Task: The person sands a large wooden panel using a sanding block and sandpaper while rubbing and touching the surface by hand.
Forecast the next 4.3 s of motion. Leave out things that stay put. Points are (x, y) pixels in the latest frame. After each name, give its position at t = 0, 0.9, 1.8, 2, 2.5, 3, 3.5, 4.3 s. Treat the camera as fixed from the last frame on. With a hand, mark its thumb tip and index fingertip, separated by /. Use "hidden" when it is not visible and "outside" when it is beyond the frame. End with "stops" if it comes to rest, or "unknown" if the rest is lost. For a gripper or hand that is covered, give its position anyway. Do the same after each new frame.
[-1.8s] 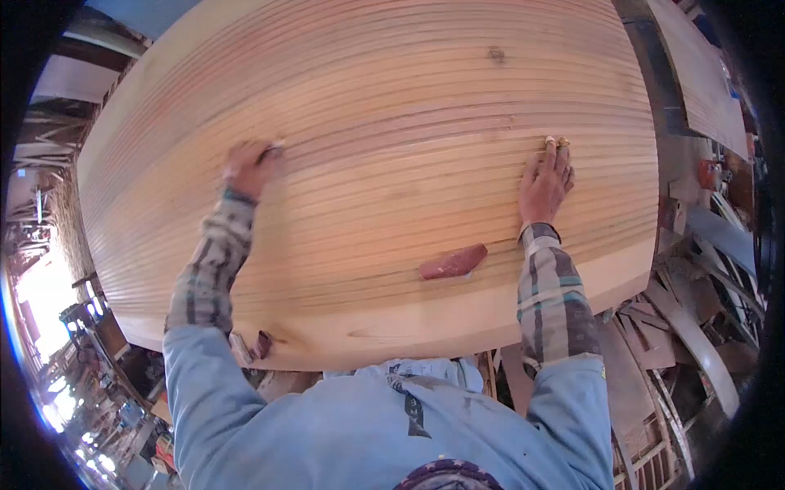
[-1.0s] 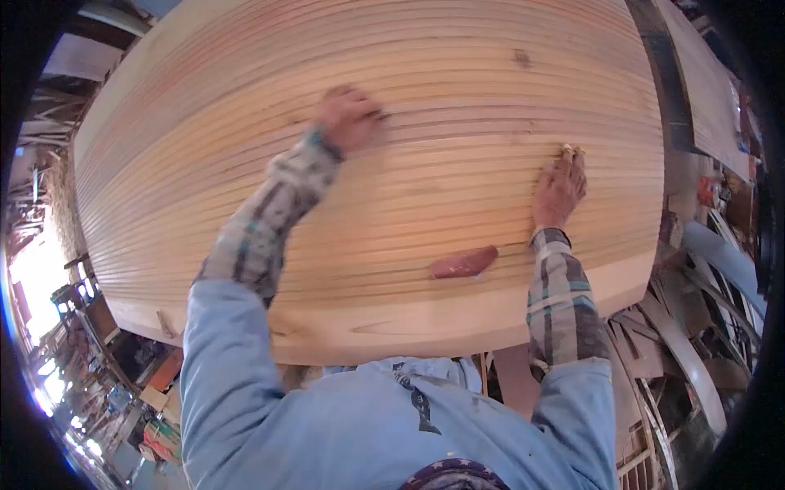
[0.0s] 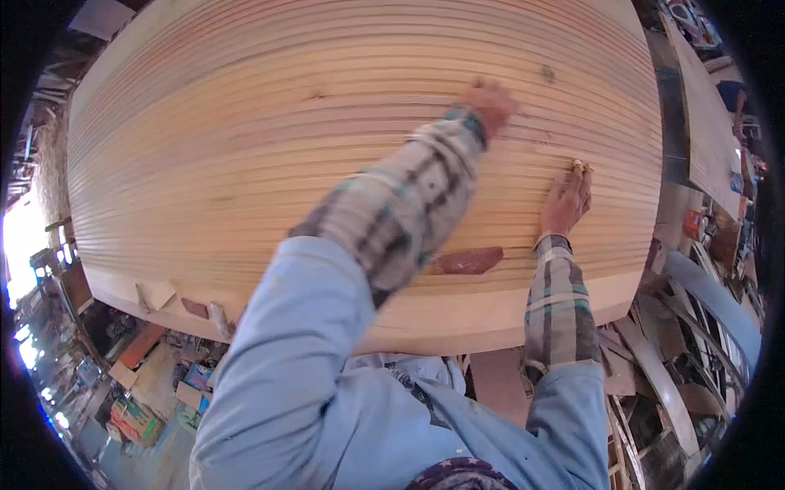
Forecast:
dark red sandpaper-wrapped sanding block: hidden hidden (258, 108) (267, 105) (291, 99) (349, 91) (415, 88) (360, 92)
left hand: (489, 112)/(493, 105) (350, 116)/(350, 106) (275, 104)/(273, 100) (417, 102)/(421, 93) (301, 102)/(300, 96) (517, 106)/(520, 100) (417, 90)/(415, 86) (368, 89)/(361, 89)

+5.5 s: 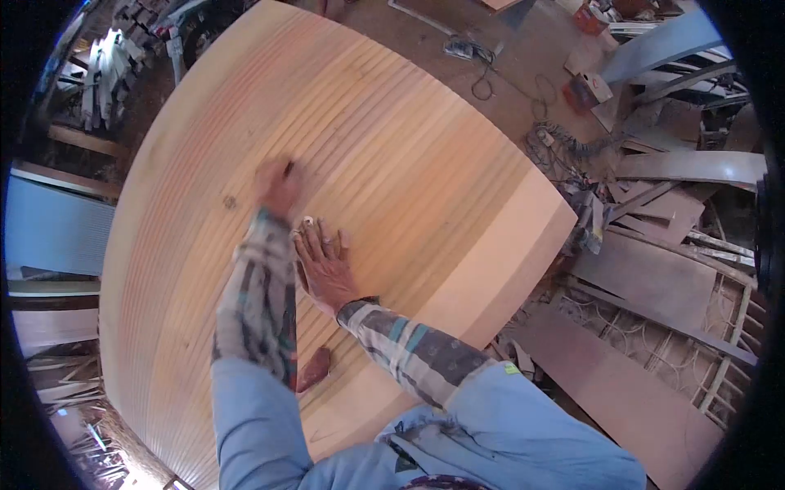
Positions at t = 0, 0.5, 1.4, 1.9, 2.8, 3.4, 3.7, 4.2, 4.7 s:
dark red sandpaper-wrapped sanding block: (288, 168) (260, 415) (345, 454) (463, 368) (389, 303) (354, 338) (407, 262) (310, 374) (363, 323)
folded reddish sandpaper piece: (314, 369) (314, 369) (314, 369) (313, 363) (245, 249) stops
left hand: (296, 168)/(291, 166) (247, 421)/(242, 410) (351, 456)/(353, 444) (327, 384)/(298, 380) (348, 445)/(322, 445) (362, 427)/(327, 433) (360, 433)/(326, 450) (349, 439)/(327, 455) (322, 464)/(329, 452)
right hand: (301, 268)/(301, 237) (287, 349)/(279, 314) (338, 466)/(332, 454) (455, 366)/(445, 356) (391, 304)/(383, 304) (363, 329)/(359, 326) (409, 265)/(404, 259) (317, 369)/(313, 365) (359, 326)/(360, 319)

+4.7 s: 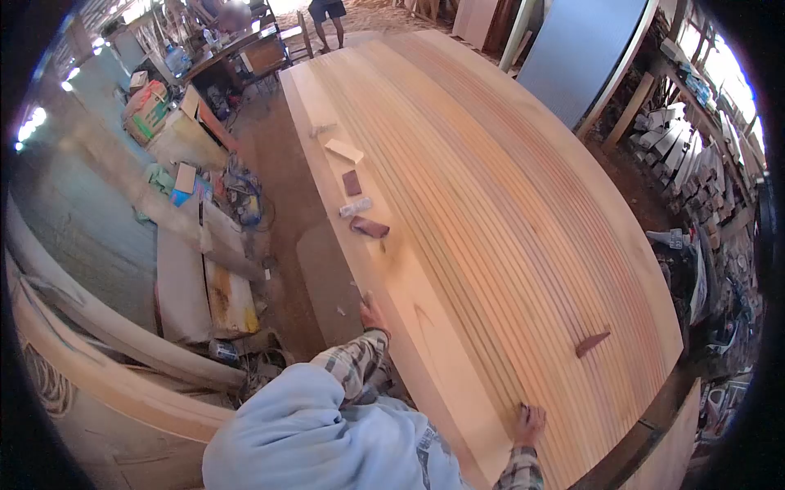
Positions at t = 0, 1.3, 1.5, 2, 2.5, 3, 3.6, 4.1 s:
dark red sandpaper-wrapped sanding block: (524, 410) (504, 370) (442, 252) (481, 329) outside (465, 311) (506, 393) (481, 343)
right hand: (524, 408)/(526, 408) (505, 370)/(507, 370) (443, 252)/(445, 252) (481, 326)/(482, 325) (555, 489)/(557, 487) (464, 311)/(468, 311) (506, 391)/(508, 390) (481, 342)/(483, 341)

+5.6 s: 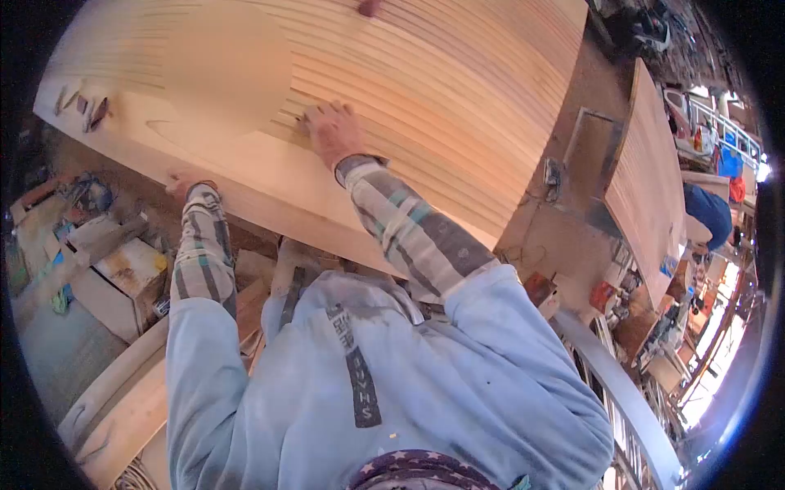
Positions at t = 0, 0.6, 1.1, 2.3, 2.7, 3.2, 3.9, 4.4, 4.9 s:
dark red sandpaper-wrapped sanding block: (303, 121) (320, 126) (501, 231) (392, 173) (352, 157) (408, 185) (311, 137) (356, 157) (110, 80)
left hand: (175, 171)/(177, 186) (174, 168)/(180, 180) (176, 169)/(182, 180) (178, 168)/(180, 184) (179, 169)/(176, 187) (173, 167)/(177, 184) (169, 168)/(175, 186) (172, 170)/(177, 187) (135, 167)/(140, 177)
right hand: (320, 133)/(318, 128) (337, 139)/(336, 134) (506, 237)/(507, 231) (403, 181)/(406, 175) (366, 168)/(368, 158) (401, 178)/(404, 176) (307, 139)/(310, 133) (339, 151)/(345, 149) (112, 83)/(117, 78)

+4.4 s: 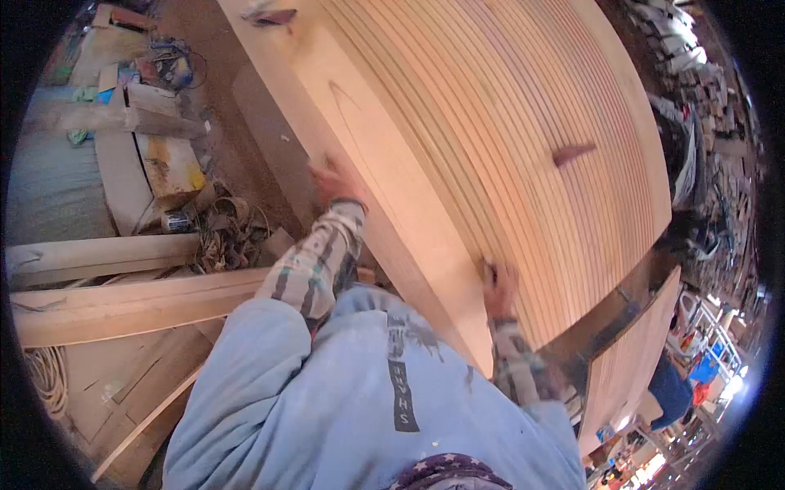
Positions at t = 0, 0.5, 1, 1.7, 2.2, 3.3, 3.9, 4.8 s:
dark red sandpaper-wrapped sanding block: (489, 268) outside (473, 239) outside (452, 197) (422, 148) (356, 30) (485, 223)
left hand: (329, 153)/(313, 164) (289, 112)/(277, 120) (265, 45)/(250, 57) stops
right hand: (481, 255)/(485, 255) (316, 3)/(323, 3) (464, 231)/(471, 233) outside (446, 191)/(450, 188) (421, 145)/(423, 141) (355, 31)/(354, 28) (481, 221)/(484, 217)

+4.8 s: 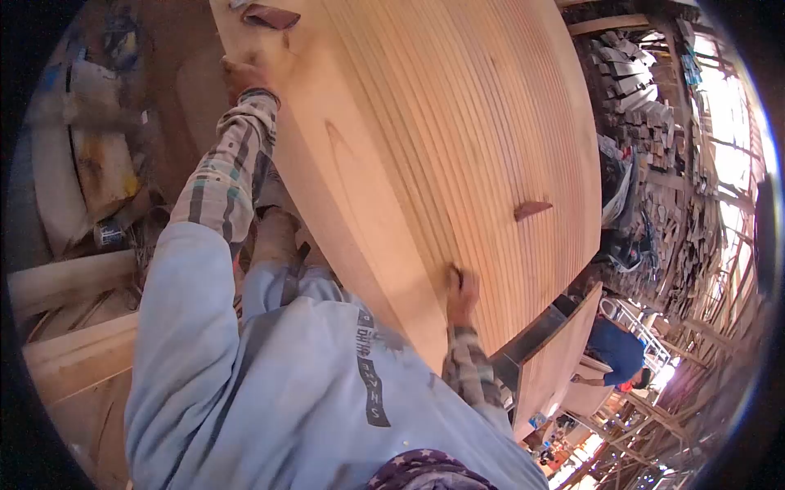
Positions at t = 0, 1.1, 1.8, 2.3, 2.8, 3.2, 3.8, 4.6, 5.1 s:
dark red sandpaper-wrapped sanding block: (456, 274) (465, 286) outside (465, 283) (448, 215) (452, 215) (374, 26) outside (441, 193)
right hand: (454, 273)/(456, 268) (461, 274)/(462, 271) outside (463, 277)/(465, 270) (449, 216)/(453, 215) (453, 217)/(456, 214) (377, 37)/(379, 35) outside (440, 190)/(442, 188)

